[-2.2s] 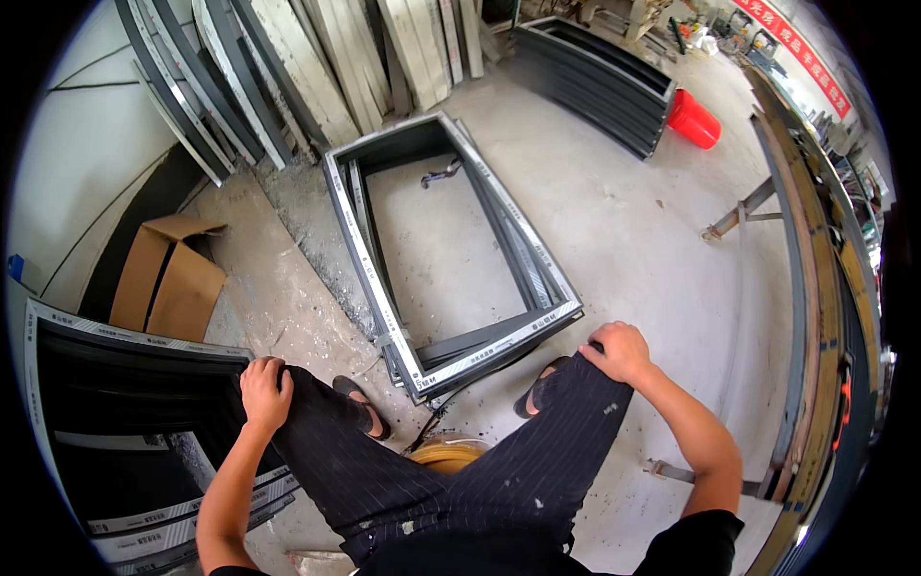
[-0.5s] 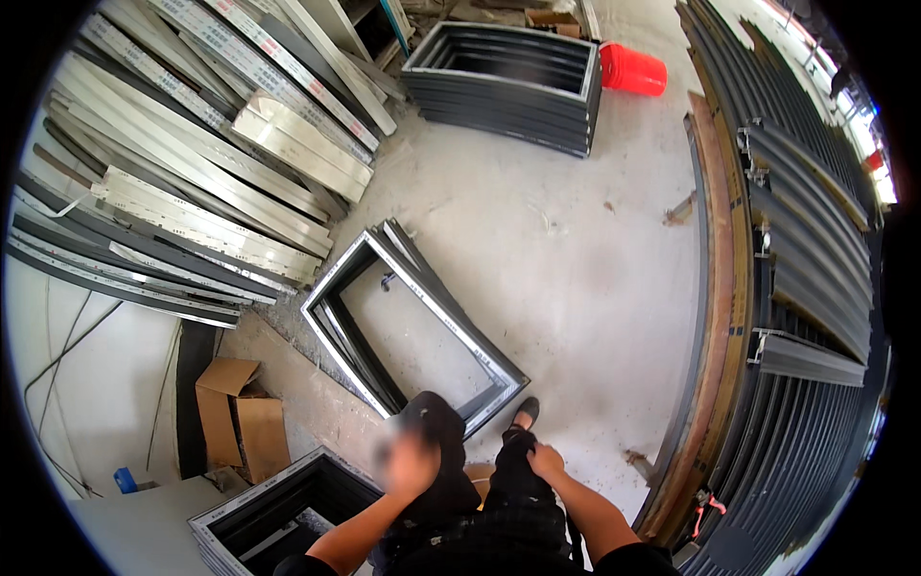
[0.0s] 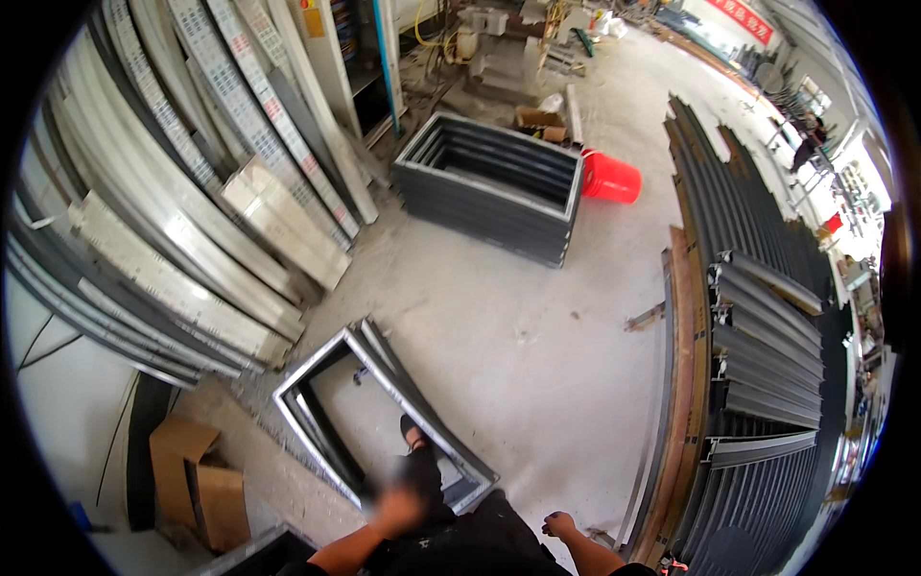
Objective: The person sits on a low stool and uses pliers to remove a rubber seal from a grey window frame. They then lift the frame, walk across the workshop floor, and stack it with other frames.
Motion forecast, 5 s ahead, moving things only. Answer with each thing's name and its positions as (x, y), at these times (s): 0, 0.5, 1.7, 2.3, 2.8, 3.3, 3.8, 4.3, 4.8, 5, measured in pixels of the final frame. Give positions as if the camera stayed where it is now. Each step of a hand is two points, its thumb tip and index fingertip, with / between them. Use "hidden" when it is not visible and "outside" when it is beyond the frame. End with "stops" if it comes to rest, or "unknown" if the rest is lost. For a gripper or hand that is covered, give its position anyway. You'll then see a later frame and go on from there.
grey window frame: (492, 164) (492, 164) (492, 164) (509, 198) (509, 214) (510, 324) (420, 446) (410, 433) (406, 428) (416, 433)
left hand: (422, 495)/(414, 484) (400, 428)/(392, 431) (450, 203)/(453, 195) (437, 198)/(439, 190) (434, 174)/(440, 175) (473, 212)/(478, 218) (479, 382)/(481, 369) (405, 362)/(415, 365) (403, 364)/(411, 365) (457, 340)/(463, 340)
right hand: (544, 519)/(542, 523) (516, 476)/(517, 478) (522, 283)/(521, 290) (496, 206)/(495, 210) (488, 207)/(486, 211) (506, 296)/(492, 305) (368, 469)/(346, 461) (330, 423)/(316, 418) (366, 379)/(360, 381) (373, 358)/(366, 358)

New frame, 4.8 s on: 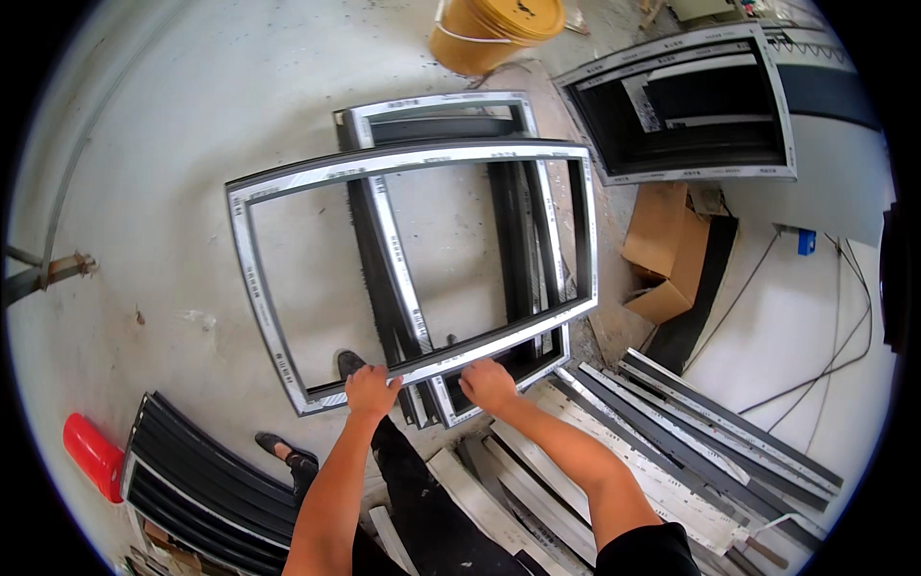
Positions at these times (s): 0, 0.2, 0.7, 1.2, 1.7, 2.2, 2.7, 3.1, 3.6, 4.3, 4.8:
grey window frame: (420, 268) (414, 263) (410, 252) (410, 252) (410, 252) (410, 252) (410, 252) (410, 252) hidden hidden hidden
grey window frame: (202, 511) (202, 511) (202, 511) (196, 516) (208, 506) (198, 484) (296, 419) (460, 275) (431, 266) (401, 269) (418, 256)
left hand: (396, 383)/(382, 374) (301, 400)/(291, 393) (317, 536)/(320, 539) (333, 554)/(337, 553) (315, 570)/(323, 566) outside (172, 535)/(186, 540) (340, 404)/(325, 420) (368, 406)/(358, 410) (317, 532)/(307, 531) (309, 550)/(306, 546)
right hand: (463, 381)/(471, 380) (441, 408)/(450, 408) (300, 444)/(311, 439) (216, 508)/(207, 501) (233, 539)/(233, 533) (199, 562)/(204, 560) (515, 465)/(560, 443) (579, 325)/(588, 338) (535, 343)/(546, 342) (378, 414)/(385, 408) (226, 499)/(229, 495)

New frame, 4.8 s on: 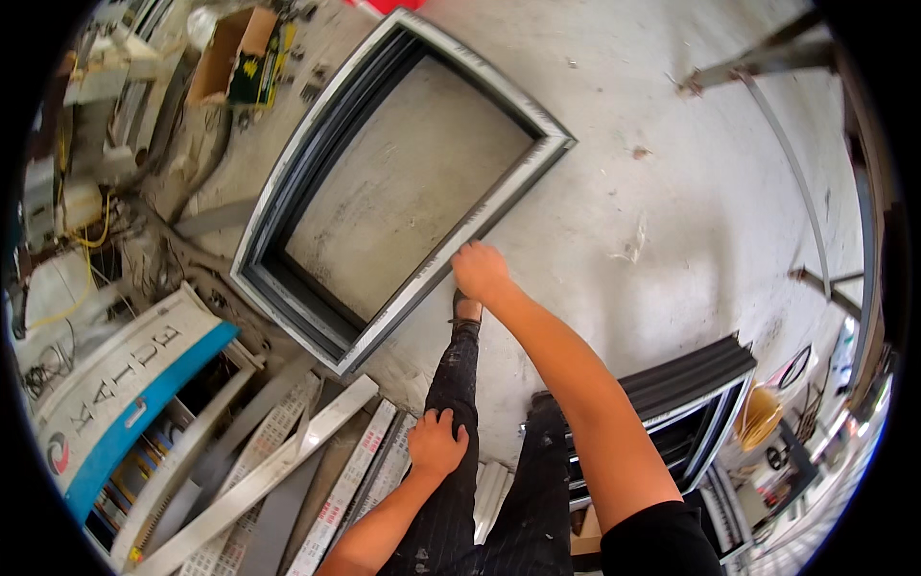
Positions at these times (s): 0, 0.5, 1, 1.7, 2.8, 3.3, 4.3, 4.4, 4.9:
grey window frame: (391, 190) (399, 187) (519, 252) (721, 467) (657, 425) (667, 426) stops
grey window frame: hidden hidden (404, 192) (404, 192) (404, 192) (404, 192) (397, 193) (399, 194) (418, 231)
left hand: (461, 429)/(448, 414) (420, 414)/(405, 400) (313, 407)/(317, 422) (695, 514)/(661, 523) (636, 477)/(642, 469) (479, 455)/(473, 445) (476, 437)/(458, 428) (479, 437)/(461, 428) (305, 387)/(315, 398)
right hand: (464, 270)/(464, 273) (424, 264)/(441, 260) (475, 359)/(503, 369) (725, 539)/(715, 548) (629, 507)/(625, 509) (632, 435)/(632, 432) (446, 264)/(451, 244) (442, 269)/(452, 248) (401, 287)/(436, 293)

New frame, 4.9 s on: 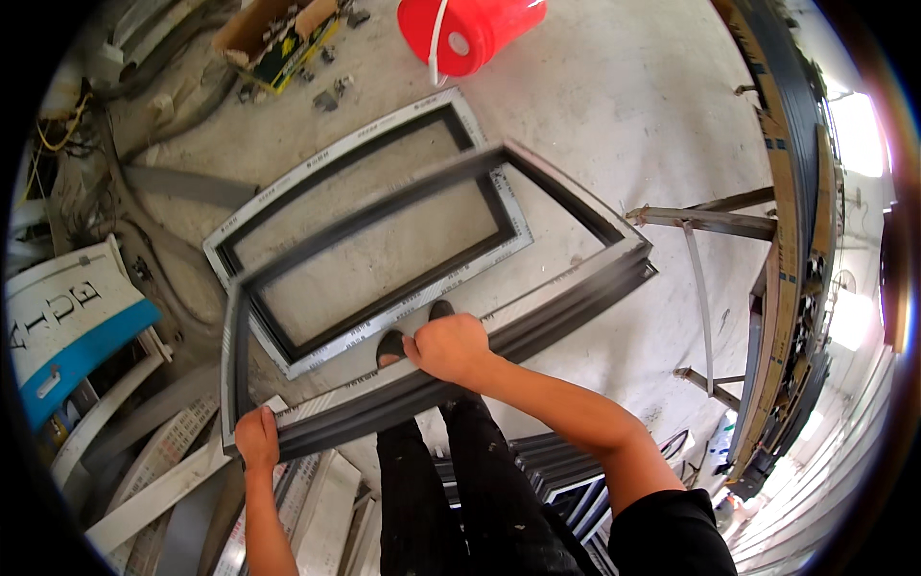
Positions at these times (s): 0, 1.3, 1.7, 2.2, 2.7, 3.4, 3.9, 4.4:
grey window frame: (424, 295) (609, 524) (565, 508) (553, 486) (566, 495) stops
grey window frame: (371, 230) (371, 230) (371, 230) (371, 230) (371, 230) (371, 230) (356, 251) (359, 267)
left hand: (266, 409)/(269, 421) (633, 546)/(630, 545) (574, 534)/(571, 533) (551, 521)/(553, 515) (428, 502)/(424, 491) (408, 482)/(383, 460) (429, 479)/(403, 467) (418, 473)/(402, 466)
right hand: (411, 342)/(437, 352) outside (532, 563)/(524, 566) (550, 549)/(546, 549) (563, 491)/(562, 486) (427, 332)/(432, 334) (411, 303)/(410, 297) (392, 357)/(398, 333)

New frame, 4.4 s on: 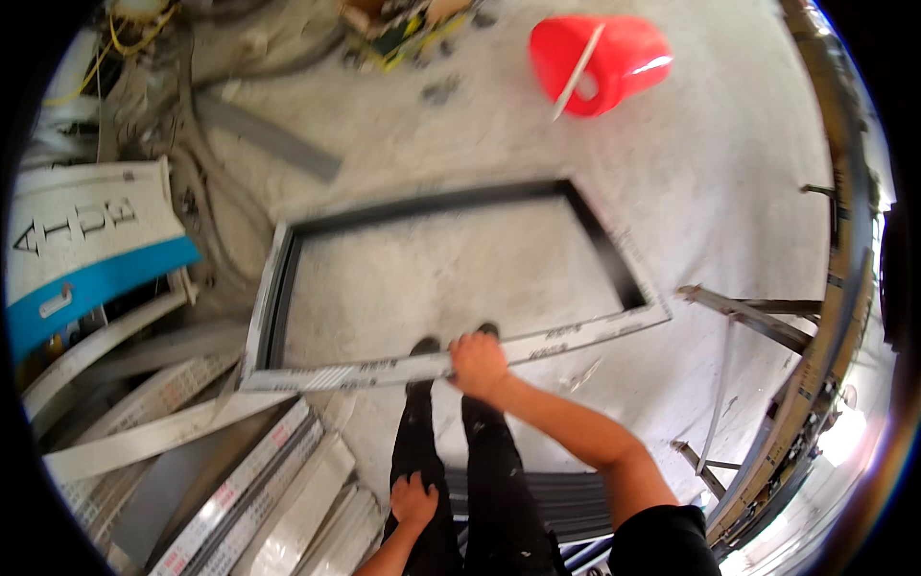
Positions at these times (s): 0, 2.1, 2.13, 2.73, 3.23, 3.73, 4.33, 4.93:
grey window frame: (449, 285) hidden hidden outside outside outside outside outside

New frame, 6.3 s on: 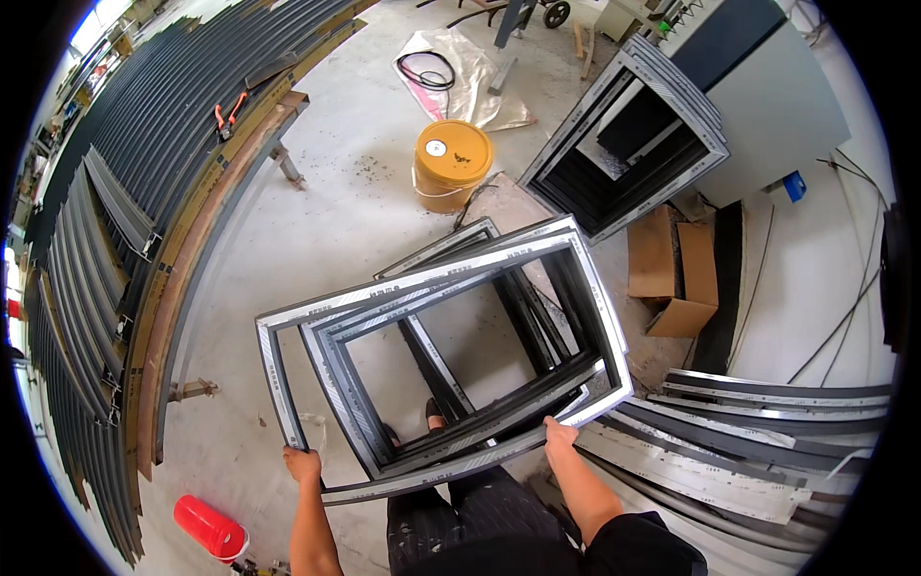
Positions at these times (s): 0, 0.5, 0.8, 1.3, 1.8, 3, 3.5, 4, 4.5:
grey window frame: (449, 363) (466, 348) (468, 356) (477, 354) (495, 341) stops
left hand: (308, 452)/(290, 449) (365, 462)/(344, 461) (374, 465)/(351, 465) (374, 474)/(358, 473) (351, 556)/(352, 552) unknown
right hand: (547, 420)/(561, 427) (569, 390)/(574, 396) (543, 409)/(550, 414) (532, 417)/(541, 417) (371, 455)/(382, 430) (372, 419)/(386, 415) (342, 326)/(363, 320) (332, 349)/(344, 358) (338, 277)/(346, 281)

